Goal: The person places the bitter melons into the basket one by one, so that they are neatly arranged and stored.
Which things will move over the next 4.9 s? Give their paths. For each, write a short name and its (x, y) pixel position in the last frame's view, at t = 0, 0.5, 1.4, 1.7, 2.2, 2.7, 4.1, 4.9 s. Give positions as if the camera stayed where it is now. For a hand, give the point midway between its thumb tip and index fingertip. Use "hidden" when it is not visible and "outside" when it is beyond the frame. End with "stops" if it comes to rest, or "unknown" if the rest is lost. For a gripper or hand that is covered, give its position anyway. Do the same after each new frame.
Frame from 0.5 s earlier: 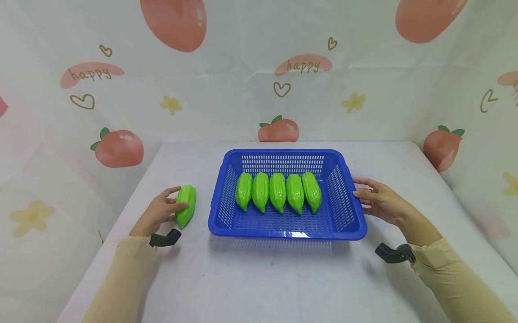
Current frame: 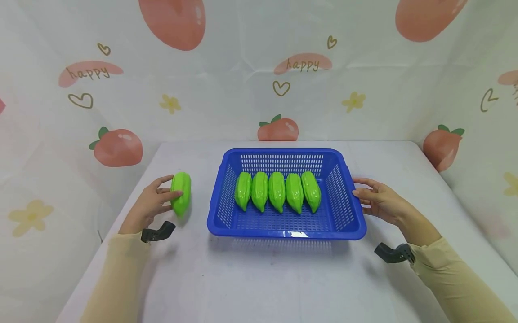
green bitter melon: (180, 193) (196, 165) (273, 149) (293, 157) (311, 175) (320, 183) (325, 181) (326, 183)
left hand: (173, 184) (187, 154) (267, 137) (289, 146) (307, 164) (318, 173) (324, 171) (324, 174)

